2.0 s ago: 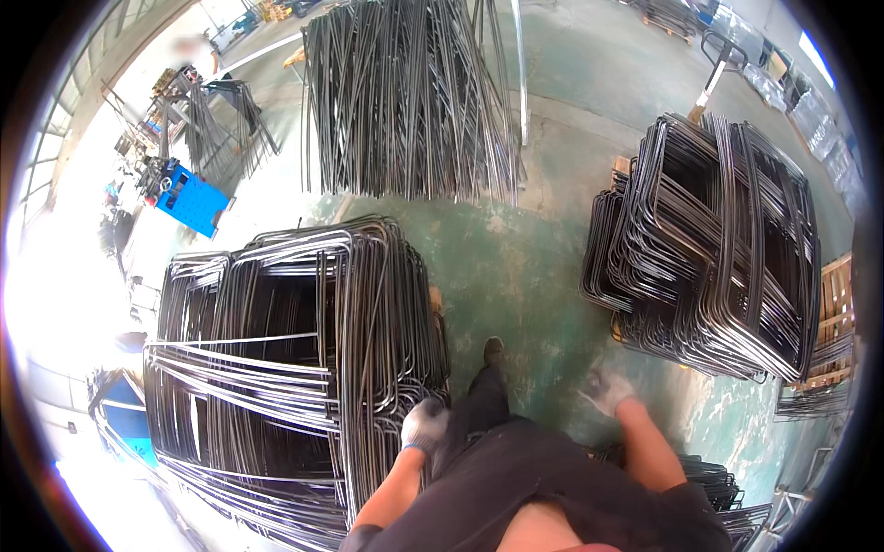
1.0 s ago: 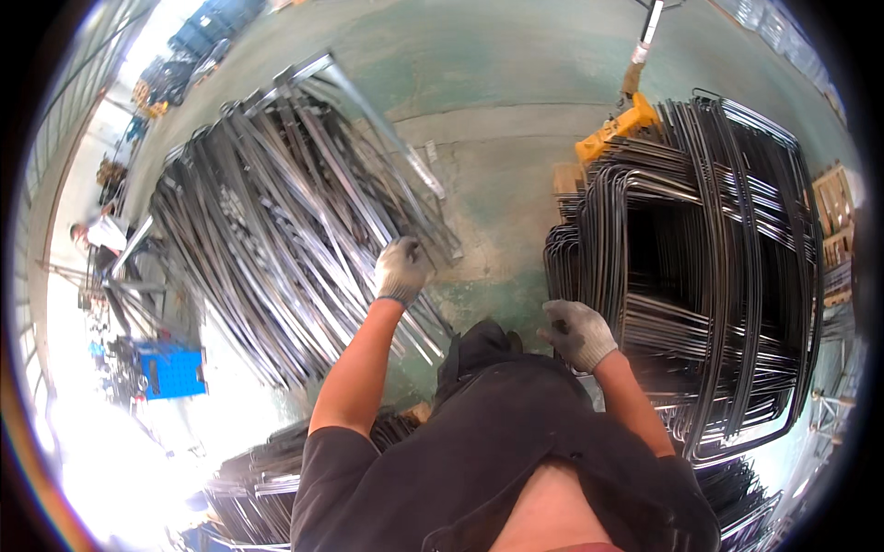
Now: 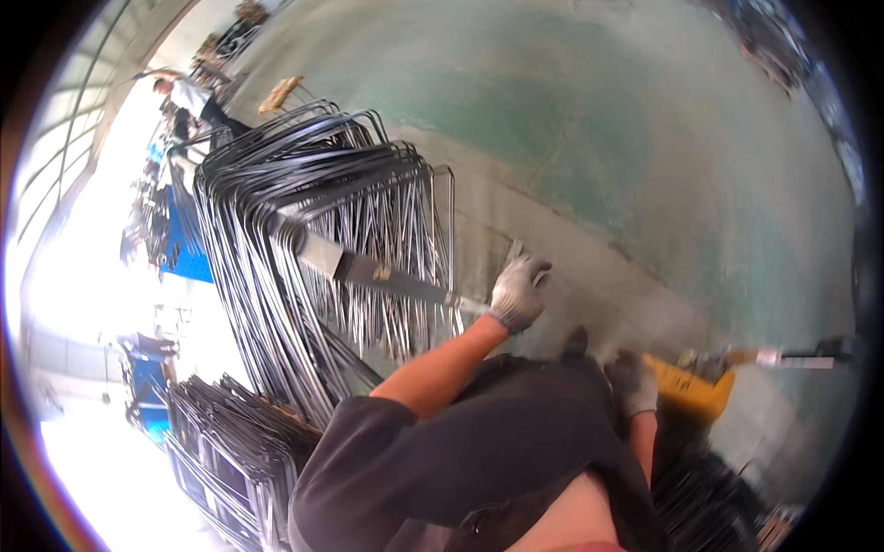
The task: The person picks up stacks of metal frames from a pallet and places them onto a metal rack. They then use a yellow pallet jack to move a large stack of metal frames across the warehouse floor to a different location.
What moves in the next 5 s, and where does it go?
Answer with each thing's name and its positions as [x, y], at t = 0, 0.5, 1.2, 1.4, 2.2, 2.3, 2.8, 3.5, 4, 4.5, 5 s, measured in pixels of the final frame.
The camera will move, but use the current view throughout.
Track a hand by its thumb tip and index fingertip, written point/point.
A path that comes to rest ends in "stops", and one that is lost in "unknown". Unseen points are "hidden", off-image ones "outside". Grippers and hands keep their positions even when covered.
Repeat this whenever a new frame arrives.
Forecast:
bunch of bent black metal frames: hidden hidden hidden hidden [262, 116] [262, 116] [258, 125] [246, 134] [240, 134] [207, 130] [196, 130]
left hand: [550, 271]/[546, 261] [391, 235]/[389, 244] [334, 218]/[332, 221] [352, 228]/[354, 236] [263, 82]/[258, 88] [254, 96]/[252, 106] [257, 127]/[264, 139] [250, 125]/[257, 130] [248, 123]/[251, 128] [207, 120]/[207, 126] [194, 116]/[190, 120]
right hand: [611, 371]/[621, 355] [576, 178]/[573, 163] [491, 67]/[489, 66] [466, 54]/[463, 54] [346, 35]/[345, 37] [350, 33]/[350, 34] [319, 41]/[319, 43] [237, 121]/[232, 136] [239, 117]/[242, 125] [211, 122]/[213, 129] [200, 116]/[196, 121]

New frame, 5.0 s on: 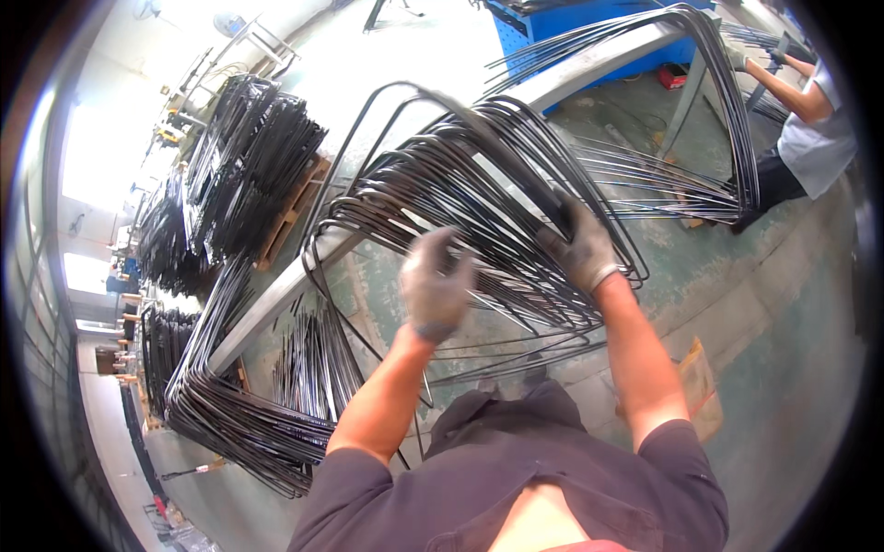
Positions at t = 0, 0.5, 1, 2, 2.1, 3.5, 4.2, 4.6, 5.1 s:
bunch of bent black metal frames: [477, 214] [460, 215] [520, 146] [704, 128] [688, 125] hidden [641, 160] stops
bunch of bent black metal frames: hidden hidden hidden hidden hidden [246, 403] [266, 391] [312, 334] [497, 180]
left hand: [470, 253]/[455, 231] [370, 309]/[377, 301] [389, 207]/[403, 212] [642, 187]/[624, 180] [629, 210]/[614, 202] [247, 417]/[257, 420] [273, 402]/[282, 400] [327, 356]/[328, 349] [558, 268]/[558, 247]
right hand: [540, 238]/[565, 194] [424, 254]/[410, 201] [458, 202]/[442, 164] [629, 220]/[641, 181] [635, 219]/[642, 181] [265, 382]/[268, 386] [283, 391]/[279, 386] [334, 319]/[337, 332] [542, 262]/[557, 246]

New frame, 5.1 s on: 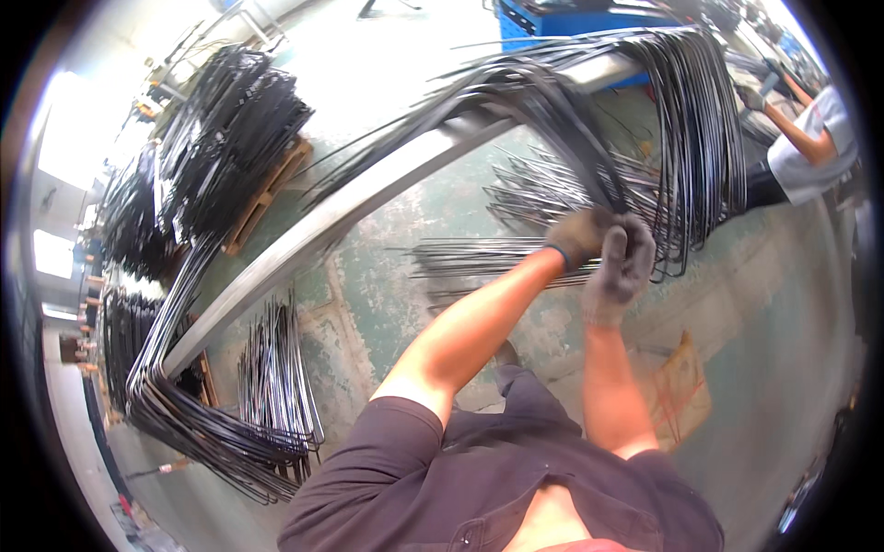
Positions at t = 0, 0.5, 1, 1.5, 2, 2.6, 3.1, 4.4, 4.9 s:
bunch of bent black metal frames: [566, 145] [649, 236] hidden hidden hidden hidden hidden hidden hidden
bunch of bent black metal frames: hidden [216, 453] [197, 419] [203, 391] [298, 340] [577, 181] [612, 207] hidden hidden
bunch of bent black metal frames: hidden hidden hidden [204, 425] [204, 425] [204, 425] [204, 425] [196, 397] [244, 363]
left hand: [600, 243]/[597, 225] [269, 395]/[259, 389] [203, 437]/[206, 441] [221, 418]/[218, 423] [243, 375]/[244, 366] [563, 176]/[545, 161] [390, 355]/[385, 342] [191, 417]/[192, 420] [209, 385]/[216, 378]
right hand: [604, 228]/[615, 216] [437, 354]/[440, 339] [231, 379]/[240, 383] [203, 391]/[210, 405] [293, 323]/[298, 339] [643, 274]/[641, 275] [507, 335]/[508, 334] [203, 396]/[202, 403] [244, 359]/[246, 363]

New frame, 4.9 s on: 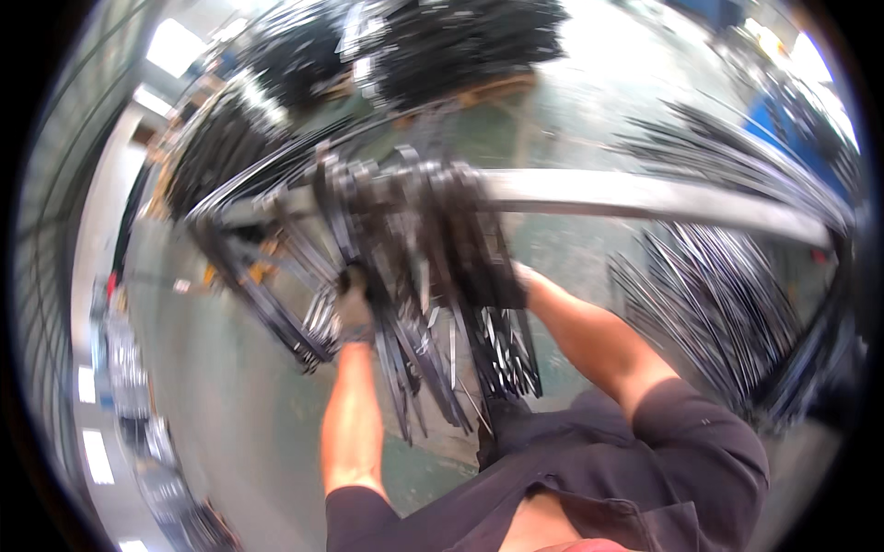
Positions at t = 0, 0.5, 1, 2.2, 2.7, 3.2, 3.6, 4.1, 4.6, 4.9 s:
bunch of bent black metal frames: [442, 269] [678, 286] [784, 341] hidden hidden hidden hidden hidden hidden hidden
bunch of bent black metal frames: [249, 283] [249, 283] [249, 283] [224, 255] [272, 242] [452, 258] [703, 283] [732, 335] stops
left hand: [355, 269]/[363, 263] [646, 299]/[618, 280] [715, 383]/[715, 363] [186, 234]/[196, 230] [228, 219]/[240, 208] [410, 214]/[437, 208] [726, 234]/[725, 232] [554, 401]/[548, 387] [346, 421]/[351, 421] [305, 412]/[311, 413]
right hand: [452, 266]/[442, 270] [733, 301]/[724, 293] [718, 422]/[720, 409] [325, 165]/[341, 176] [357, 157]/[379, 165] [590, 291]/[620, 268] [727, 391]/[743, 384] [619, 401]/[633, 389] [391, 366]/[395, 351] [377, 371]/[385, 364]

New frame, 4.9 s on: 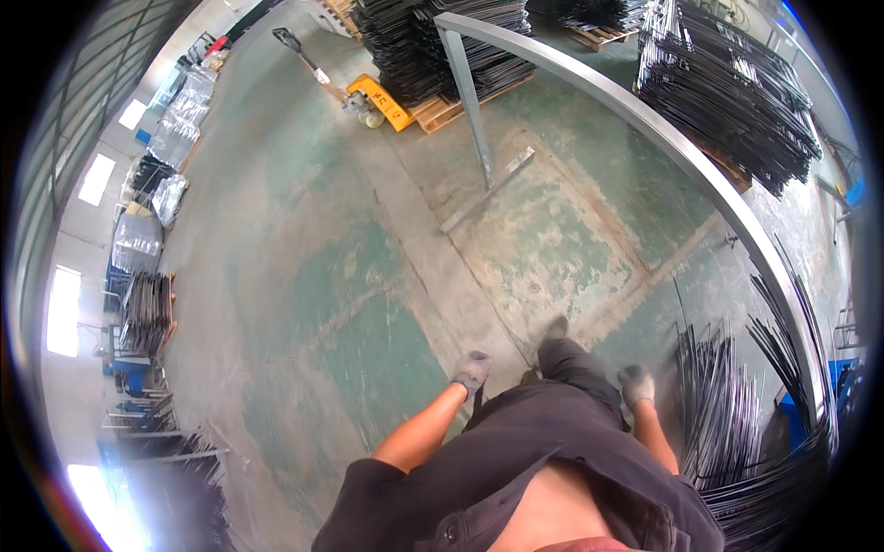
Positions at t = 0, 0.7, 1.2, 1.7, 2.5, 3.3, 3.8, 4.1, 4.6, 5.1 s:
yellow pallet jack: [373, 103] [373, 103] [373, 103] [373, 103] [241, 143] [256, 75] [255, 69] [265, 63] [276, 57] [297, 58]
left hand: [487, 361]/[487, 363] [362, 233]/[363, 238] [271, 180]/[274, 184] [254, 162]/[258, 167] [211, 188]/[215, 191] [235, 98]/[237, 98] [244, 82]/[248, 78] [251, 78]/[253, 79] [253, 79]/[256, 80] [260, 87]/[262, 89]
right hand: [619, 376]/[625, 372] [418, 139]/[428, 139] [330, 128]/[340, 128] [295, 48]/[297, 48] [236, 120]/[241, 117] [238, 103]/[242, 103] [240, 93]/[244, 94] [245, 89]/[249, 90] [257, 81]/[260, 87] [257, 95]/[260, 97]

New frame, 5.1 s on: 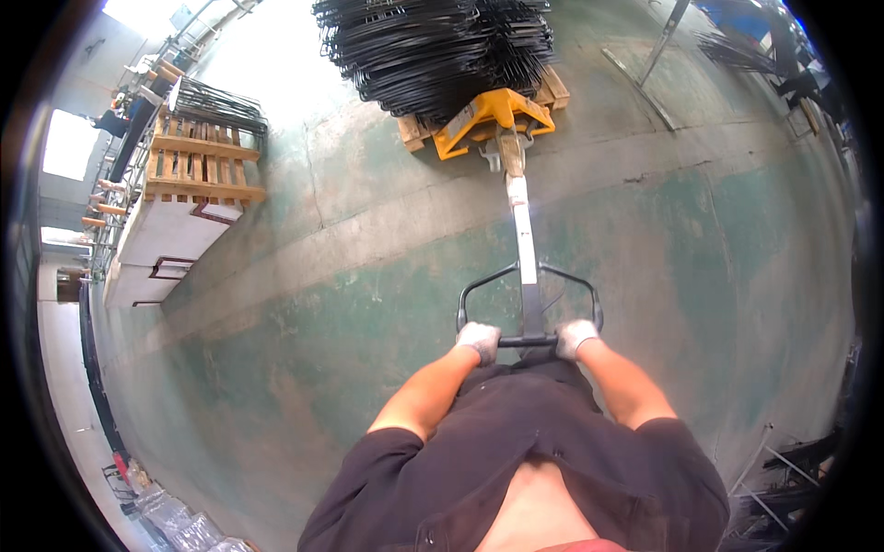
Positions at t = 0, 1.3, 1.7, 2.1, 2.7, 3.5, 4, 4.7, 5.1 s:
yellow pallet jack: [503, 134] [555, 114] [590, 112] [564, 124] [568, 120] [576, 122] [579, 136] [574, 138] [548, 146]
left hand: [489, 344]/[490, 338] [517, 345]/[517, 341] [542, 239]/[539, 234] [528, 353]/[527, 346] [534, 359]/[529, 350] [545, 349]/[541, 343] [540, 291]/[538, 285] [535, 280]/[532, 274] [517, 334]/[518, 326]
right hand: [560, 344]/[564, 336] [598, 351]/[605, 339] [662, 233]/[654, 228] [612, 358]/[613, 347] [612, 358]/[615, 345] [617, 348]/[620, 332] [639, 278]/[641, 272] [638, 268]/[637, 262] [607, 336]/[614, 323]

